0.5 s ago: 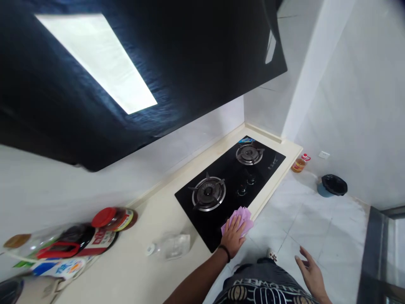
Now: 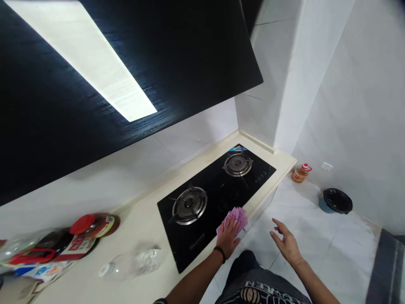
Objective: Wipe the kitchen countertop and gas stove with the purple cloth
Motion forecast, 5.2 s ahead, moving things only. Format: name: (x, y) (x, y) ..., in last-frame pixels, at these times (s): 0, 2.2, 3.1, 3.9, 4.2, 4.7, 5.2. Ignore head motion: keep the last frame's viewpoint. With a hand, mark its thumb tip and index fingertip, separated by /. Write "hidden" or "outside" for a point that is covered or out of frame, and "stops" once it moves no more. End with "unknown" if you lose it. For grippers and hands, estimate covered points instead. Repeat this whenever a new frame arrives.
purple cleaning cloth: (234, 220) (274, 163) (265, 163) (269, 164) (265, 159) (267, 171) (266, 165)
left hand: (238, 238)/(239, 221) (268, 167)/(266, 172) (262, 166)/(259, 170) (267, 164)/(264, 170) (263, 160)/(261, 166) (274, 178)/(273, 183) (268, 170)/(265, 176)
right hand: (270, 232)/(270, 221) (279, 161)/(274, 161) (267, 155)/(262, 159) (271, 156)/(264, 157) (269, 159)/(262, 158) (276, 166)/(269, 166) (269, 157)/(267, 160)

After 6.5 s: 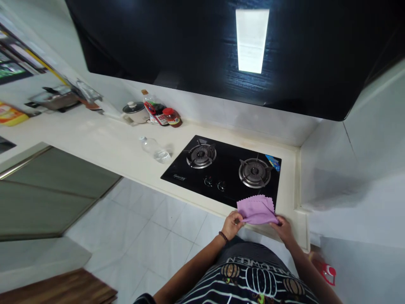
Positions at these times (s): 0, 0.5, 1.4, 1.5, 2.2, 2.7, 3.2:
purple cleaning cloth: (257, 209) (255, 204) (262, 202) (266, 204) (283, 192) (283, 166) (278, 201)
left hand: (249, 222)/(241, 223) (242, 205)/(233, 208) (265, 210)/(263, 204) (267, 211)/(266, 202) (221, 207)/(221, 199) (203, 234)/(200, 226) (217, 202)/(218, 196)
right hand: (270, 221)/(273, 222) (269, 205)/(273, 201) (263, 207)/(265, 205) (265, 205)/(266, 203) (277, 202)/(277, 192) (281, 171)/(280, 165) (282, 208)/(276, 200)

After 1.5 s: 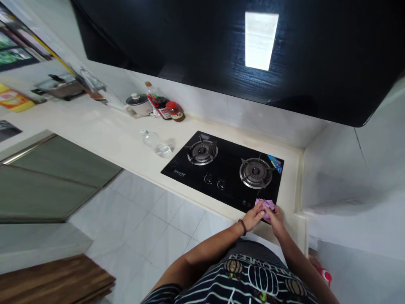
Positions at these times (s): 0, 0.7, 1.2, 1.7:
purple cleaning cloth: (266, 207) (284, 195) (285, 168) (278, 204)
left hand: (267, 215)/(266, 204) (220, 206)/(221, 198) (200, 232)/(198, 224) (216, 201)/(218, 194)
right hand: (265, 207)/(266, 205) (277, 204)/(277, 195) (283, 173)/(282, 167) (282, 211)/(276, 202)

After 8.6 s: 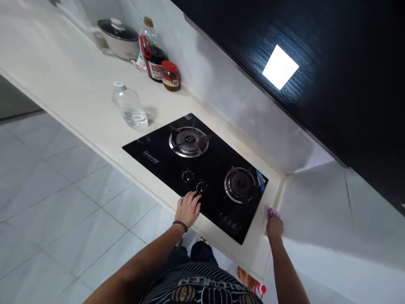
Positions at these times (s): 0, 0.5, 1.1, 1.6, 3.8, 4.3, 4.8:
purple cleaning cloth: (268, 204) (254, 231) (257, 185) (259, 159) hidden hidden (262, 207)

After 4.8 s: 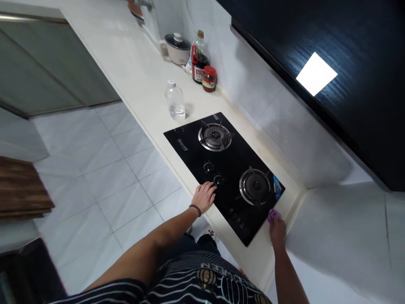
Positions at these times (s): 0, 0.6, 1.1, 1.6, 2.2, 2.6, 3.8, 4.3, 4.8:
purple cleaning cloth: (274, 215) (261, 235) (272, 204) (253, 225) (264, 208) (273, 200) hidden (271, 260) (247, 257)
right hand: (272, 220)/(273, 215) (260, 244)/(259, 234) (272, 207)/(272, 202) (251, 229)/(251, 222) (267, 214)/(263, 206) (274, 205)/(273, 197) unknown

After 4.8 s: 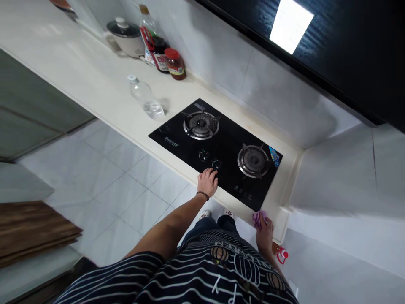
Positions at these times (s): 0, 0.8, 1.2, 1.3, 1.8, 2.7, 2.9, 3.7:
purple cleaning cloth: (260, 220) (262, 208) (264, 201) (260, 195) (243, 185) (242, 181) (237, 178) (270, 172)

